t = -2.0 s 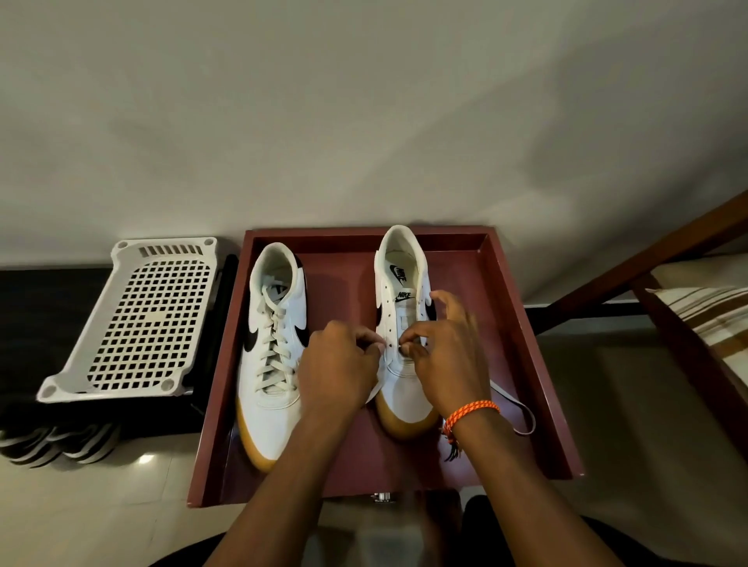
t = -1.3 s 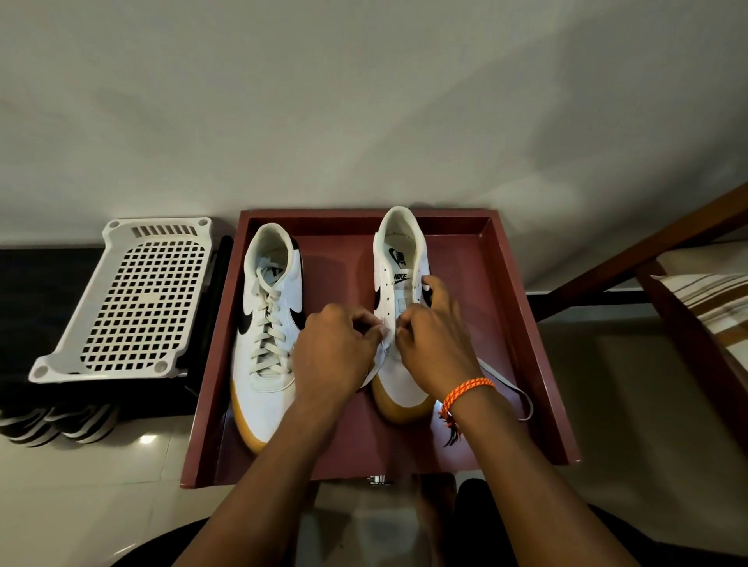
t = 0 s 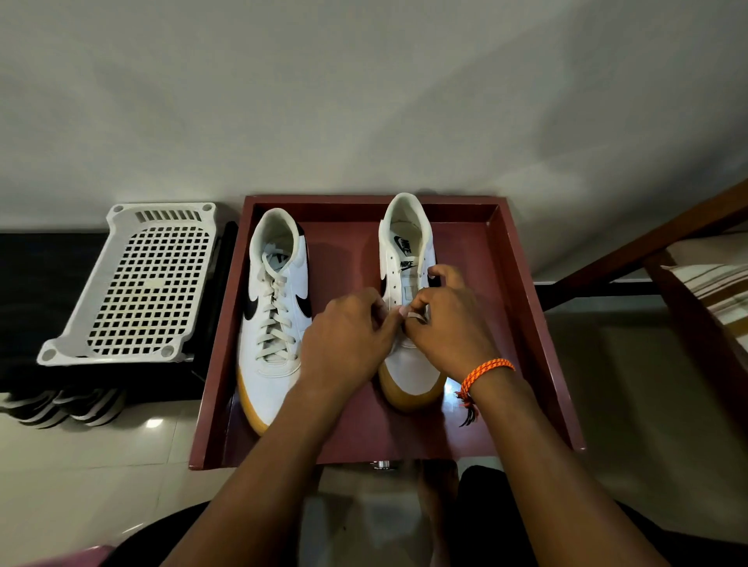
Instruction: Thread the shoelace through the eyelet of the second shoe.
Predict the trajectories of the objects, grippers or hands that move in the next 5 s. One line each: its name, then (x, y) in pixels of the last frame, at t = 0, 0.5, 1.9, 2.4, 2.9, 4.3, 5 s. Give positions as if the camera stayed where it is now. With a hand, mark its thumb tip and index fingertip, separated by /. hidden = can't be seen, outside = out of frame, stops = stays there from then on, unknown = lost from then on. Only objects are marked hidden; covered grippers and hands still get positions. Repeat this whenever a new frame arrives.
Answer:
white shoelace: (404, 314) (404, 320) (359, 338) (363, 357) (365, 323) (365, 345) (395, 299)
left hand: (407, 303)/(383, 321) (390, 308)/(382, 319) (354, 251)/(356, 260) (387, 301)/(389, 318) (348, 254)/(357, 268) (361, 291)/(388, 289) (374, 270)/(399, 274)
right hand: (407, 315)/(407, 322) (412, 319)/(408, 322) (410, 322)/(412, 322) (410, 323)/(409, 322) (406, 331)/(410, 322) (380, 316)/(377, 319) (477, 235)/(481, 240)

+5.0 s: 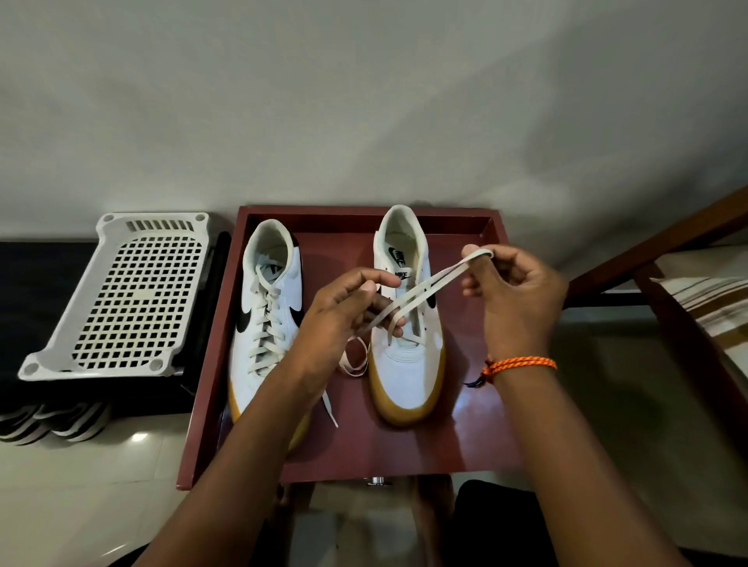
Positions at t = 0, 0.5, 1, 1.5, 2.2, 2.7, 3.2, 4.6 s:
white shoelace: (392, 311) (364, 301) (368, 314) (389, 311) (384, 322) (400, 305) (409, 334) (408, 331)
left hand: (370, 282)/(395, 286) (340, 265)/(345, 236) (352, 284)/(361, 261) (377, 295)/(401, 266) (357, 286)/(379, 276) (400, 293)/(411, 293) (401, 315)/(402, 320) (426, 332)/(421, 328)
right hand: (472, 248)/(476, 252) (497, 295)/(502, 300) (387, 288)/(387, 318) (389, 294)/(398, 319) (405, 305)/(402, 313) (409, 300)/(410, 300) (443, 310)/(439, 315) (440, 318)/(437, 315)

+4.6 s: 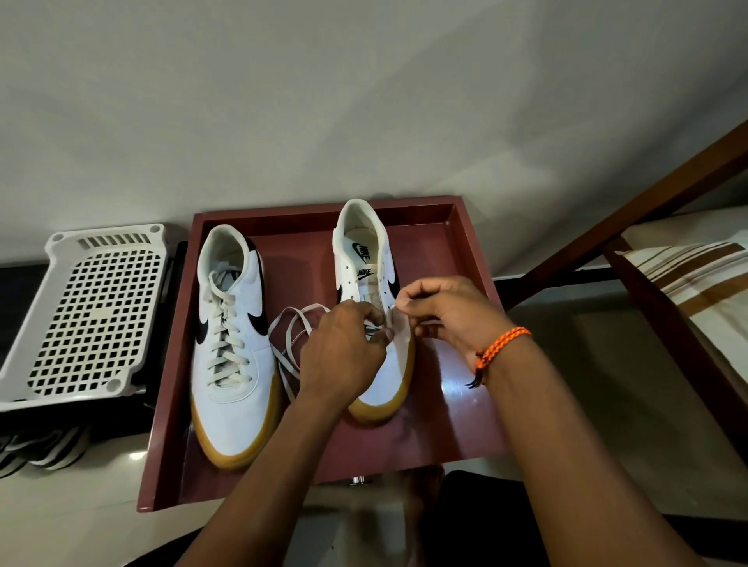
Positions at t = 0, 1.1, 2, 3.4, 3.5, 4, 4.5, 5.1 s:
white shoelace: (372, 327) (374, 321) (373, 324) (369, 333) (368, 333) (348, 302) (368, 303) (368, 299)
left hand: (389, 326)/(384, 323) (387, 332)/(380, 321) (387, 333)/(382, 323) (354, 316)/(341, 336) (345, 320)/(335, 333) (346, 296)/(352, 282) (336, 291)/(360, 271) (295, 299)/(315, 299)
right hand: (400, 311)/(396, 308) (389, 267)/(399, 286) (390, 285)/(403, 306) (382, 309)/(369, 315) (383, 310)/(374, 318) (337, 326)/(349, 330) (407, 237)/(397, 230) (488, 226)/(476, 227)

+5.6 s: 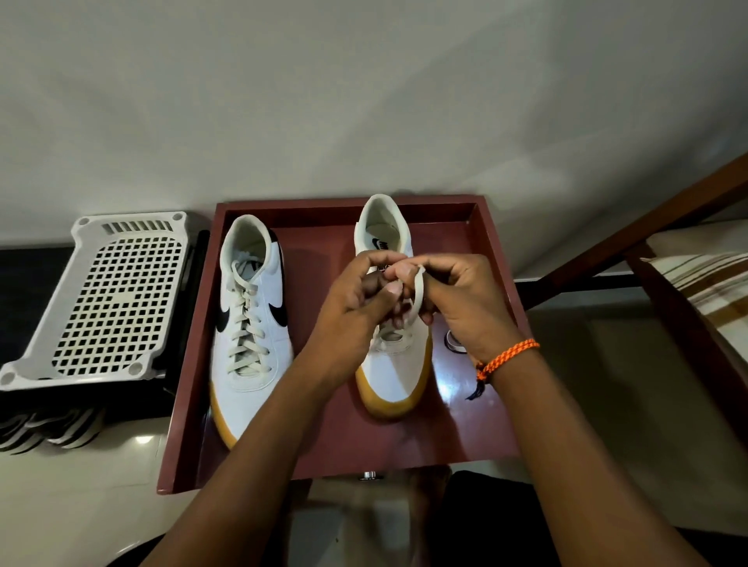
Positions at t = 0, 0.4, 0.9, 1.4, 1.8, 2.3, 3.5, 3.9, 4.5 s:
white shoelace: (411, 306) (397, 300) (397, 301) (402, 316) (402, 319) (406, 327) (413, 319) (424, 302) (425, 307)
left hand: (393, 286)/(403, 265) (379, 285)/(386, 257) (396, 287)/(399, 288) (382, 289)/(373, 298) (395, 296)/(392, 298) (399, 308)/(403, 312) (412, 327)/(403, 313) (413, 322)/(398, 309) (411, 324)/(398, 309)
right hand: (405, 269)/(394, 271) (413, 278)/(402, 275) (410, 290)/(406, 289) (416, 303)/(412, 295) (415, 313)/(412, 298) (413, 309)/(414, 312) (412, 269)/(422, 304) (492, 213)/(474, 231) (430, 267)/(434, 290)

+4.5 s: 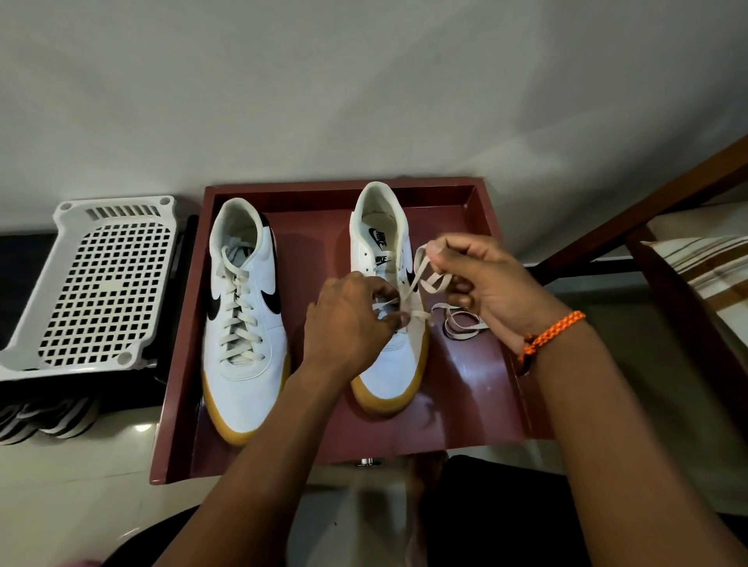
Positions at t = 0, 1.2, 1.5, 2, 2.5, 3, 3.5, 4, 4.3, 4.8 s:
white shoelace: (423, 292) (378, 308) (393, 302) (400, 321) (397, 329) (405, 307) (396, 304) (375, 314) (382, 308) (376, 312)
left hand: (409, 309)/(395, 295) (340, 258)/(347, 254) (343, 257)/(354, 257) (334, 252)/(348, 255) (345, 264)/(356, 271) (377, 285)/(383, 280) (364, 279)/(374, 298) (351, 289)/(361, 295) (356, 289)/(363, 295) (363, 289)/(361, 293)
right hand: (428, 250)/(432, 274) (394, 309)/(386, 308) (435, 284)/(413, 285) (433, 334)/(426, 344) (402, 331)/(402, 347) (420, 224)/(411, 246) (406, 257)/(401, 260) (385, 301)/(386, 306) (378, 303)/(373, 303) (389, 300)/(381, 295)

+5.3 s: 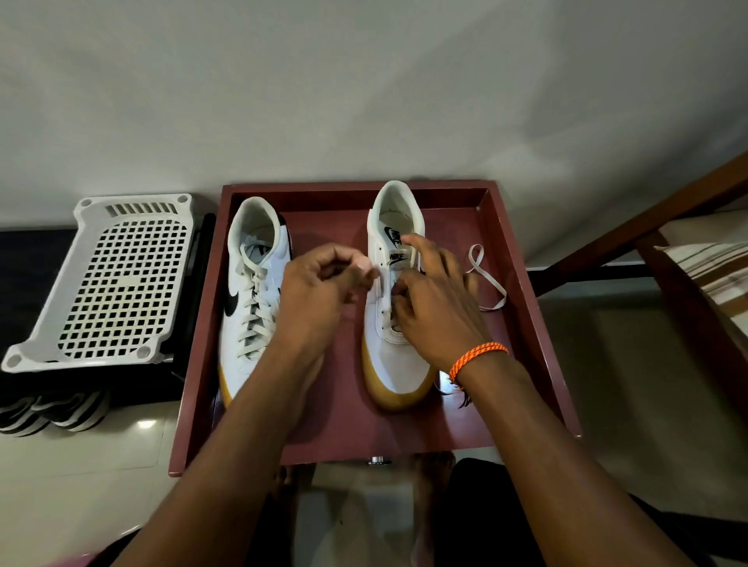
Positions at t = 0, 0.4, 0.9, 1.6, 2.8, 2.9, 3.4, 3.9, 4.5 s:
white shoelace: (387, 304) (387, 297) (386, 296) (394, 301) (397, 310) (398, 308) (387, 304) (411, 260) (409, 278)
left hand: (363, 265)/(366, 267) (360, 264)/(368, 278) (354, 247)/(366, 264) (376, 288)/(379, 303) (372, 287)/(376, 306) (364, 286)/(369, 306) (383, 269)/(387, 284) (341, 228)/(376, 253) (317, 255)/(337, 254)
right hand: (400, 298)/(398, 303) (386, 286)/(402, 297) (395, 300)/(401, 303) (390, 310)/(399, 309) (412, 290)/(421, 302) (420, 291)/(422, 301) (365, 292)/(374, 296) (488, 207)/(483, 199) (488, 214)/(477, 217)

